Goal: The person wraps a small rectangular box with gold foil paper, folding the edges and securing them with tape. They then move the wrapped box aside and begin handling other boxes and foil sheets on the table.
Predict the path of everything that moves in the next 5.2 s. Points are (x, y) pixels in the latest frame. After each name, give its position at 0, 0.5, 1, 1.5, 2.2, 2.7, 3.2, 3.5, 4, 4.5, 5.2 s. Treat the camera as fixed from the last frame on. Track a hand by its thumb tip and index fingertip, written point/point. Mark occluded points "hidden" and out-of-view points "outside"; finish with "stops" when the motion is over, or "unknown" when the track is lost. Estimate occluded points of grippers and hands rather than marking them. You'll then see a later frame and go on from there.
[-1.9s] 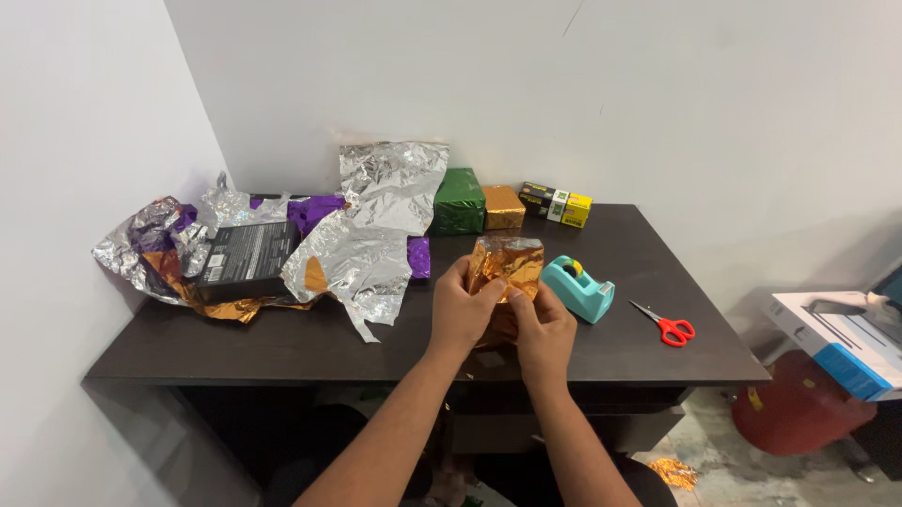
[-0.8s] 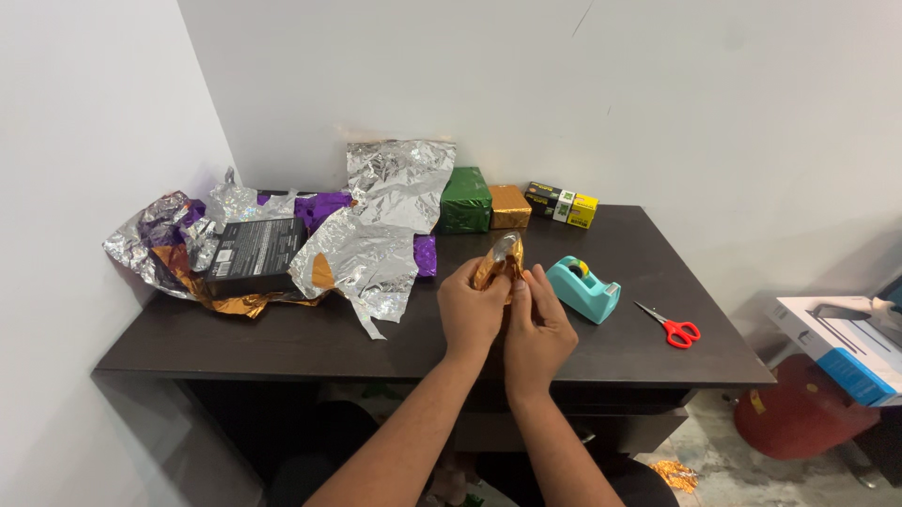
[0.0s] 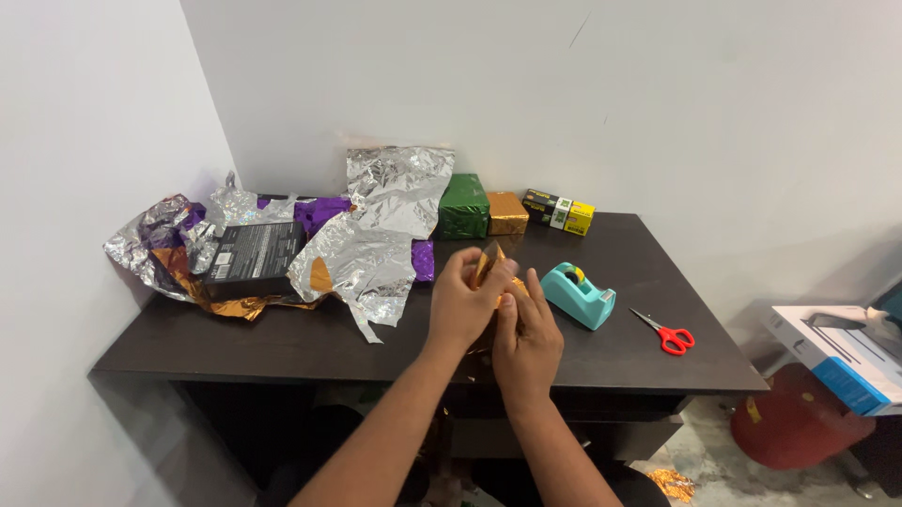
left hand: (507, 266)/(480, 257) (498, 230)/(484, 210) (487, 300)/(471, 285) (482, 292)/(475, 295) (491, 295)/(486, 292) (490, 285)/(482, 284) (487, 290)/(479, 283) (488, 293)/(481, 278) (490, 296)/(486, 275) (491, 296)/(490, 283) (487, 284)/(474, 254)

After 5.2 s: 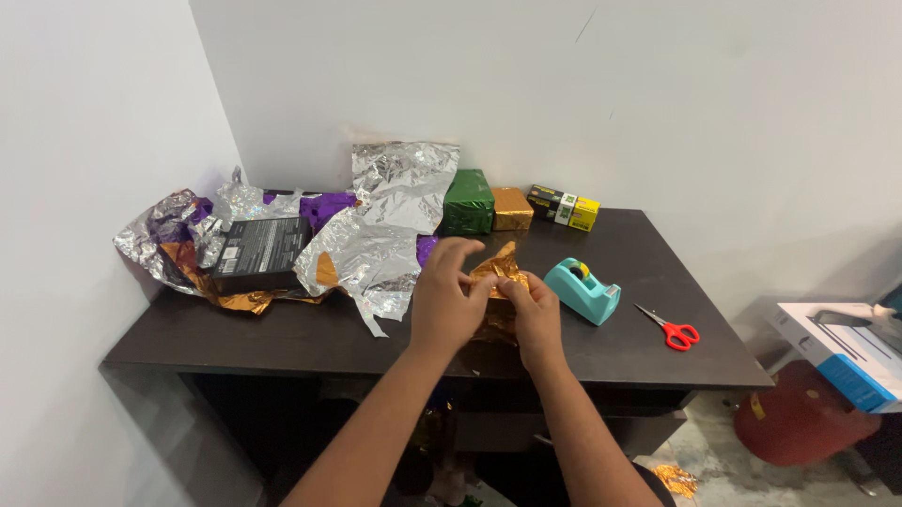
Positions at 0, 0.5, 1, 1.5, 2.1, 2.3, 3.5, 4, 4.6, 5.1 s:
small box being wrapped in gold foil: (499, 293) (495, 295) (494, 297) (494, 295) (493, 300) (495, 301) (493, 308) (490, 313) (491, 308) (492, 304)
left hand: (490, 278)/(477, 248) (492, 272)/(493, 271) (503, 275)/(493, 243) (488, 273)/(486, 254) (485, 282)/(491, 276) (486, 282)/(491, 279) (500, 305)/(491, 287) (496, 299)/(495, 285) (495, 300)/(493, 284) (489, 284)/(492, 286)
right hand: (507, 281)/(496, 280) (507, 279)/(498, 274) (506, 279)/(495, 275) (504, 280)/(496, 277) (506, 283)/(494, 277) (506, 283)/(495, 277) (513, 290)/(502, 278) (508, 297)/(501, 289) (507, 300)/(502, 292) (499, 299)/(501, 298)

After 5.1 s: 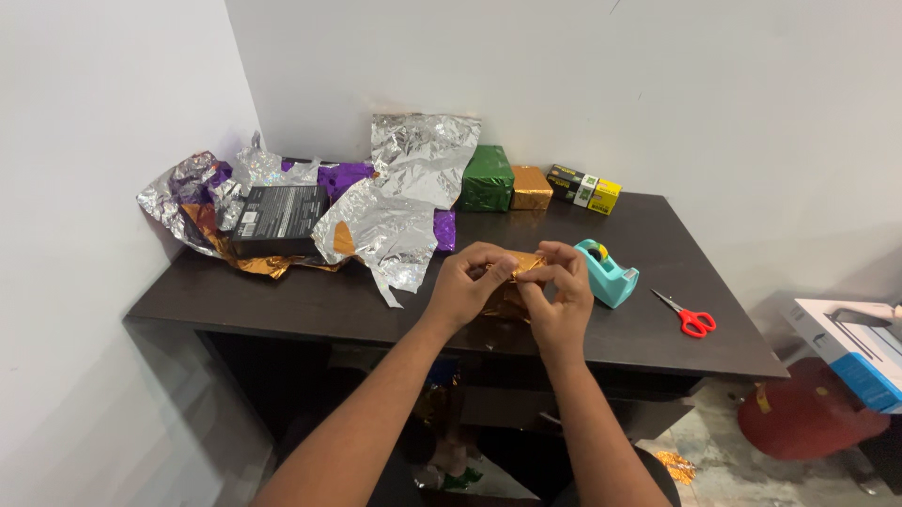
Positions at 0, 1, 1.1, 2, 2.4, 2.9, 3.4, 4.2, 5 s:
small box being wrapped in gold foil: (513, 284) (512, 273) (509, 269) (511, 266) (510, 265) (507, 267) (502, 259) (503, 264) (505, 282)
left hand: (512, 264)/(513, 267) (513, 271)/(506, 256) (509, 268)/(499, 254) (511, 264)/(502, 251) (509, 264)/(498, 251) (509, 265)/(498, 249) (508, 263)/(474, 218) (464, 243)/(446, 221) (458, 230)/(456, 213)
right hand: (521, 280)/(523, 279) (629, 268)/(609, 253) (650, 257)/(633, 245) (620, 261)/(624, 261) (623, 258)/(630, 262) (627, 258)/(644, 257) (625, 255)/(645, 246) (511, 299)/(522, 252) (541, 271)/(537, 249)

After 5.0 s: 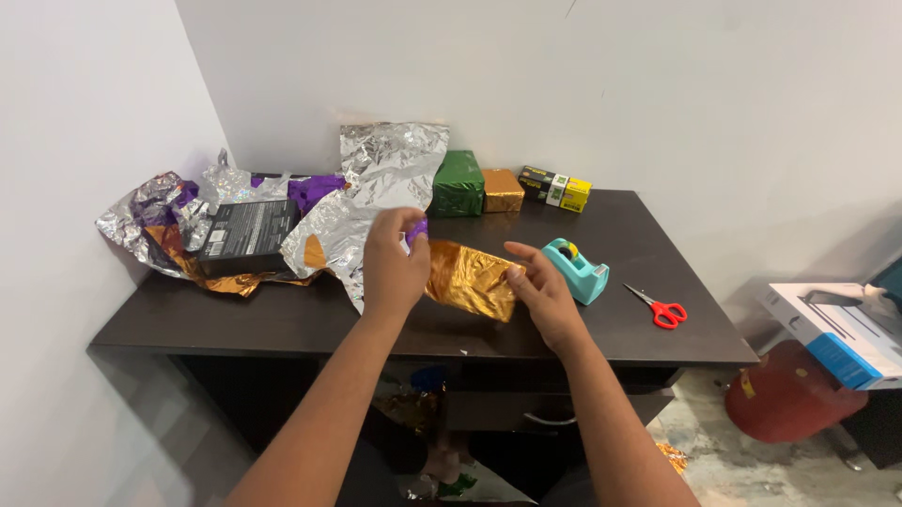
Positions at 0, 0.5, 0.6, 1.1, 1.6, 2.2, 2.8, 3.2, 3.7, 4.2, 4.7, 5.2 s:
small box being wrapped in gold foil: (475, 280) (485, 294) (484, 296) (482, 295) (481, 290) (480, 275) (474, 275) (472, 277) (474, 260) (475, 272) (491, 276) (488, 278)
left hand: (423, 232)/(420, 215) (453, 293)/(431, 259) (448, 300)/(441, 272) (411, 283)/(412, 267) (438, 280)/(405, 263) (424, 271)/(402, 254) (417, 279)/(400, 260) (402, 272)/(388, 262) (464, 266)/(451, 247) (471, 266)/(460, 248) (484, 271)/(467, 245) (482, 269)/(476, 252)
right hand: (509, 268)/(505, 247) (523, 258)/(509, 254) (521, 258)/(509, 254) (521, 258)/(513, 254) (523, 256)/(512, 253) (529, 256)/(514, 249) (521, 260)/(516, 253) (521, 261)/(516, 276) (506, 287)/(505, 259) (498, 307)/(494, 277) (490, 290)/(488, 265) (502, 267)/(493, 257)

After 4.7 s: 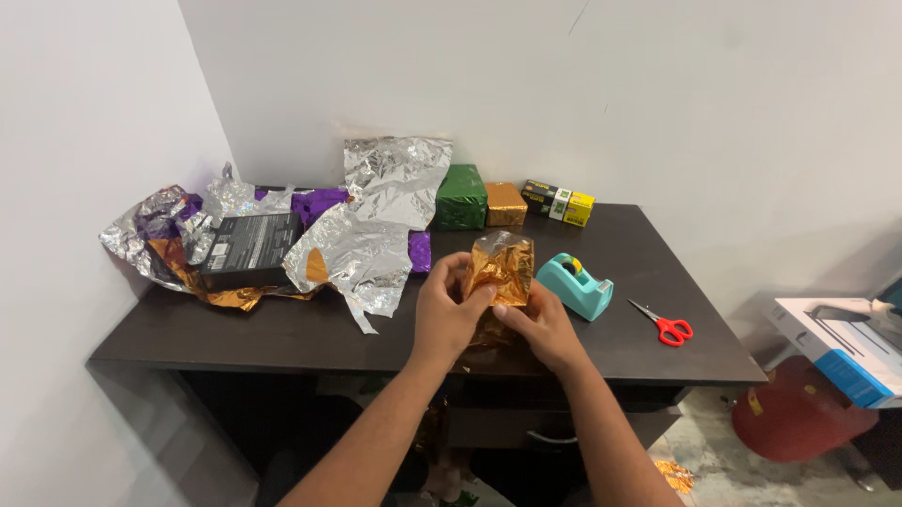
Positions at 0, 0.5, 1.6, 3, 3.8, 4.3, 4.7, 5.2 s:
left hand: (492, 287)/(475, 260) (489, 286)/(484, 268) (491, 278)/(490, 279) (469, 263)/(463, 259) (482, 290)/(484, 283) (484, 249)/(480, 250) (497, 274)/(473, 263) (497, 281)/(494, 292)
right hand: (498, 307)/(495, 281) (510, 284)/(500, 273) (504, 288)/(498, 280) (508, 290)/(500, 281) (508, 290)/(501, 283) (510, 291)/(502, 283) (510, 290)/(501, 281) (519, 286)/(510, 274)

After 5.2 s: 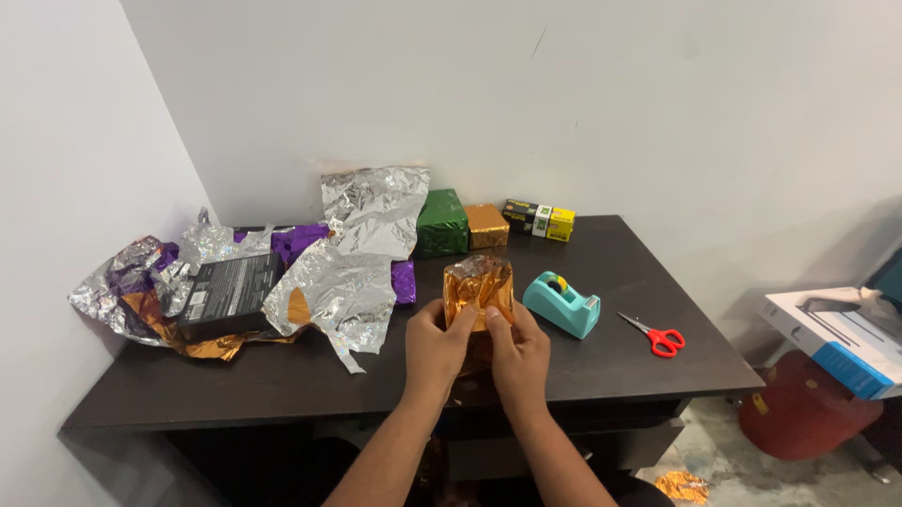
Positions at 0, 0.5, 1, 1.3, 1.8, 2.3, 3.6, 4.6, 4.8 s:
left hand: (473, 307)/(471, 317) (477, 303)/(474, 309) (483, 301)/(467, 290) (468, 282)/(434, 269) (492, 301)/(477, 229) (501, 237)/(501, 197) (475, 303)/(471, 293) (472, 301)/(469, 302) (470, 304)/(469, 304)

